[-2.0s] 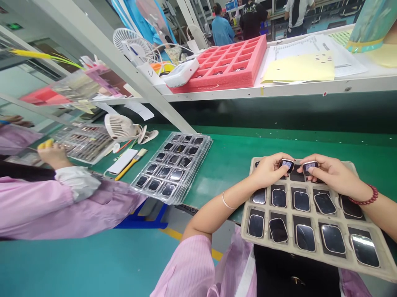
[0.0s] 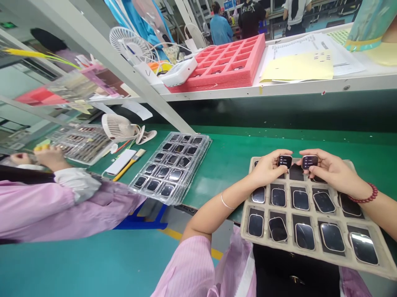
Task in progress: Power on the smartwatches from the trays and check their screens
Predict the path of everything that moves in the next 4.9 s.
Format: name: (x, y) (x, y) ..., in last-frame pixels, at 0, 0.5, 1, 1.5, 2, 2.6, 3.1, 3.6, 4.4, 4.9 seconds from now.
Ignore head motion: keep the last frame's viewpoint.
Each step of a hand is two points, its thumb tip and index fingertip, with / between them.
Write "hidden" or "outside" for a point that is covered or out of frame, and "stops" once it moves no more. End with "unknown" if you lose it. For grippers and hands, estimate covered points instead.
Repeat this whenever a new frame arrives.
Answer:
left hand: (290, 168)/(292, 154) (289, 165)/(293, 160) (287, 165)/(293, 160) (287, 167)/(293, 159) (285, 166)/(290, 153) (286, 168)/(291, 152) (286, 166)/(291, 155) (285, 168)/(291, 154) (287, 162)/(291, 144) (293, 169)/(294, 149)
right hand: (306, 165)/(299, 155) (305, 167)/(296, 162) (305, 168)/(296, 163) (305, 167)/(297, 161) (305, 172)/(294, 160) (304, 172)/(297, 157) (305, 171)/(296, 160) (306, 167)/(298, 157) (308, 162)/(299, 147) (310, 160)/(302, 148)

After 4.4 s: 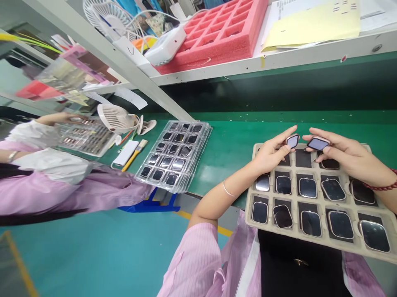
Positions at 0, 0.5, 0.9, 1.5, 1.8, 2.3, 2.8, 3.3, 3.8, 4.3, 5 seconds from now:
square smartwatch with black screen: (292, 141) (296, 147) (297, 148) (297, 150) (298, 149) (292, 150) (285, 160) stops
square smartwatch with black screen: (318, 144) (320, 143) (319, 147) (314, 149) (314, 149) (320, 151) (305, 156) stops
square smartwatch with black screen: (330, 163) (330, 163) (330, 163) hidden hidden hidden hidden (339, 159) (324, 133) (324, 131) (320, 137)
square smartwatch with black screen: hidden hidden hidden hidden hidden hidden hidden (354, 158) (374, 150) (353, 134) (350, 139)
left hand: (294, 148)/(299, 128) (301, 156)/(302, 133) (302, 158)/(302, 135) (303, 158)/(302, 137) (303, 157)/(301, 138) (294, 154)/(299, 139) (288, 150)/(285, 152) (342, 164)/(342, 157) (331, 136)/(331, 118) (332, 129)/(327, 117) (317, 147)/(328, 132)
right hand: (318, 148)/(309, 131) (322, 146)/(312, 132) (319, 154)/(310, 141) (316, 156)/(307, 141) (316, 155)/(305, 139) (314, 156)/(307, 145) (314, 156)/(310, 152) (359, 162)/(359, 156) (356, 154)/(368, 153) (360, 134)/(346, 123) (344, 146)/(338, 133)

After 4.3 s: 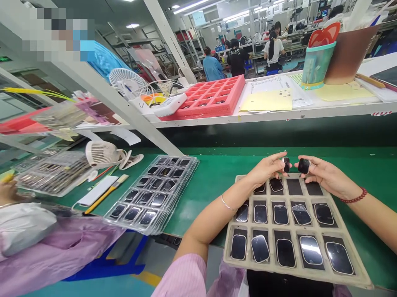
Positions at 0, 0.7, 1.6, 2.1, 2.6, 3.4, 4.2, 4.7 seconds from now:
square smartwatch with black screen: (304, 166) (303, 170) (304, 173) (304, 174) (305, 174) (302, 171) (305, 171) (304, 174)
left hand: (288, 163)/(287, 153) (283, 176)/(290, 164) (285, 171)/(291, 166) (285, 171)/(292, 166) (287, 171)/(292, 167) (287, 175)/(290, 163) (286, 174)/(291, 161) (286, 171)/(291, 165)
right hand: (307, 166)/(299, 157) (299, 175)/(295, 165) (299, 172)/(295, 169) (299, 172)/(295, 170) (300, 171)/(296, 170) (299, 178)/(293, 165) (300, 175)/(296, 164) (300, 173)/(294, 169)

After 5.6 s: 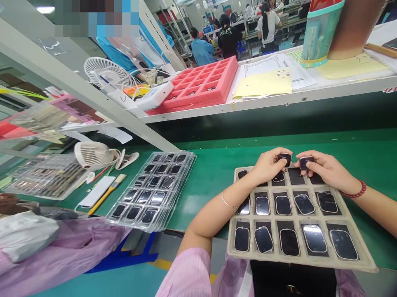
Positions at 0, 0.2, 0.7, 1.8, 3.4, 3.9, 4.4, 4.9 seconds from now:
square smartwatch with black screen: (284, 159) (284, 158) (283, 156) (284, 157) (292, 154) (291, 156) (291, 155) (288, 151)
left hand: (285, 161)/(292, 154) (287, 162)/(291, 152) (285, 163)/(290, 151) (286, 165)/(291, 152) (289, 152)/(296, 142) (288, 149)/(297, 142) (289, 150)/(298, 143) (285, 148)/(295, 139)

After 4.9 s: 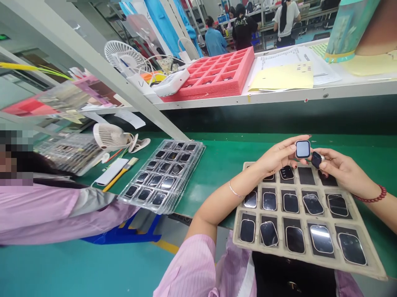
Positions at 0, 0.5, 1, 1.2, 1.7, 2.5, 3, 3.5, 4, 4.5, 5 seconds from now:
square smartwatch with black screen: (303, 149) (303, 149) (303, 150) (303, 153) (302, 156) (291, 148) (293, 149) (294, 149) (295, 149) (301, 148) (303, 149)
square smartwatch with black screen: (317, 160) (321, 160) (329, 165) (310, 173) (306, 174) stops
left hand: (302, 145)/(310, 137) (301, 145)/(311, 137) (300, 148)/(313, 137) (297, 152)/(314, 140) (294, 152)/(310, 145) (282, 146)/(304, 138) (286, 145)/(306, 138) (288, 146)/(305, 138) (290, 146)/(302, 139) (292, 144)/(298, 140) (295, 145)/(301, 142)
right hand: (317, 162)/(311, 152) (318, 162)/(310, 152) (327, 164)/(322, 164) (310, 166)/(308, 168) (313, 145)/(306, 145) (304, 168)/(302, 173) (308, 166)/(295, 151) (329, 151)/(322, 125) (315, 141)/(302, 133) (304, 148)/(292, 139) (296, 157)/(292, 138)

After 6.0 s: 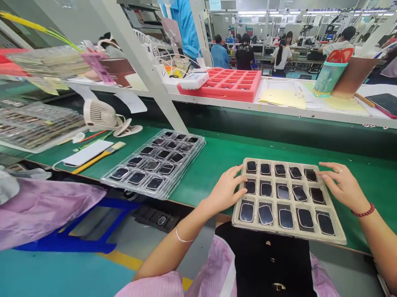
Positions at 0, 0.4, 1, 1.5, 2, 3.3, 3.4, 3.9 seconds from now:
square smartwatch with black screen: (250, 187) (250, 187) (261, 184) (263, 168) (271, 154) (270, 157) (270, 158) (272, 161)
square smartwatch with black screen: (266, 189) (266, 189) (301, 189) (305, 180) (285, 157) (287, 159) (287, 160) hidden
beige tray of smartwatches: (285, 196) (284, 196) (283, 188) stops
left hand: (244, 190)/(246, 185) (249, 192)/(248, 185) (269, 184)/(267, 179) (269, 170)/(267, 165) (272, 153)/(274, 148) (271, 161)/(274, 153) (272, 161)/(275, 153) (276, 161)/(279, 158)
right hand: (322, 177)/(315, 177) (283, 189)/(278, 185) (296, 188)/(297, 190) (299, 180)/(299, 180) (286, 157)/(280, 151) (285, 162)/(280, 156) (284, 162)/(279, 156) unknown

